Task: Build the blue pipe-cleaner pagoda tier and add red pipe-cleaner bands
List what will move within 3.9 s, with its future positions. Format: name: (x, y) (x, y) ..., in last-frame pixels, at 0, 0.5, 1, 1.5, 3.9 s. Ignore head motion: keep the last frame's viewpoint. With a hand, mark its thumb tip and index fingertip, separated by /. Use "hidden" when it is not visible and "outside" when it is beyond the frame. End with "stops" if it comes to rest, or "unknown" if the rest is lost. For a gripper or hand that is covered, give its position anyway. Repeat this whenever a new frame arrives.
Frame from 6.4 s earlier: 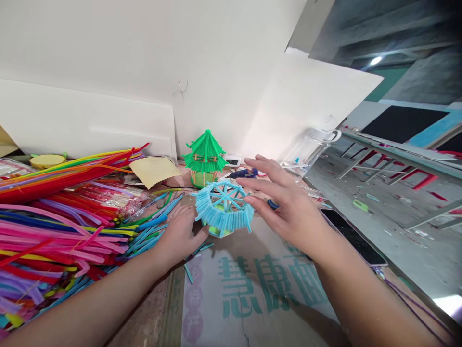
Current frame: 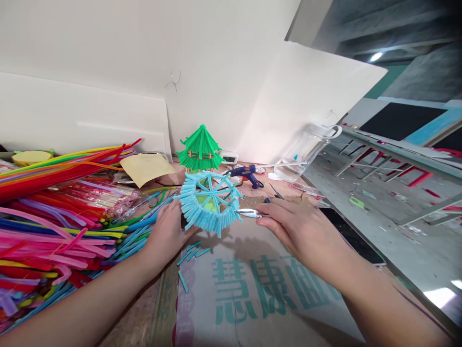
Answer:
left hand: (198, 221)/(198, 208) (197, 222)/(198, 207) (198, 222)/(199, 206) (197, 223)/(198, 207) (204, 218)/(199, 198)
right hand: (260, 220)/(256, 213) (252, 217)/(250, 210) (248, 216)/(246, 210) (250, 217)/(246, 212) (252, 201)/(249, 205)

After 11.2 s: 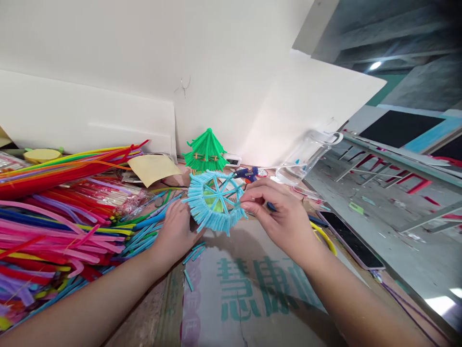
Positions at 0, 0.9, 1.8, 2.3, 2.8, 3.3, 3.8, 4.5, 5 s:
right hand: (242, 201)/(240, 204) (236, 209)/(236, 211) (235, 211)/(234, 212) (233, 213)/(233, 213) (245, 204)/(233, 191) (238, 207)/(227, 189) (243, 201)/(235, 183) (240, 204)/(231, 186) (241, 203)/(235, 181)

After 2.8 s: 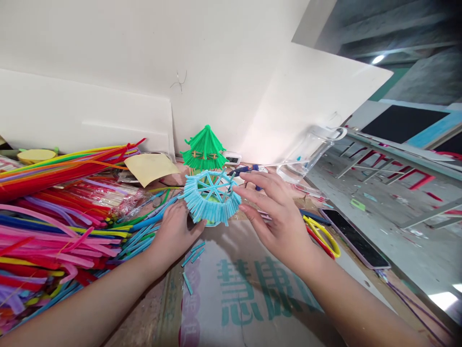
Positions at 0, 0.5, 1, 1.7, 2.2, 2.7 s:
right hand: (245, 203)/(232, 191) (238, 207)/(226, 188) (243, 200)/(234, 182) (240, 204)/(231, 185) (241, 203)/(234, 180) (240, 205)/(229, 186)

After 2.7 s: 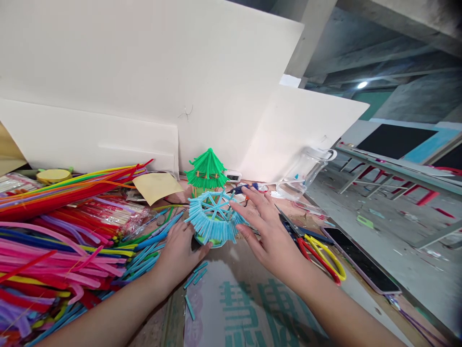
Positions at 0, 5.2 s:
right hand: (241, 224)/(230, 206) (257, 224)/(236, 211)

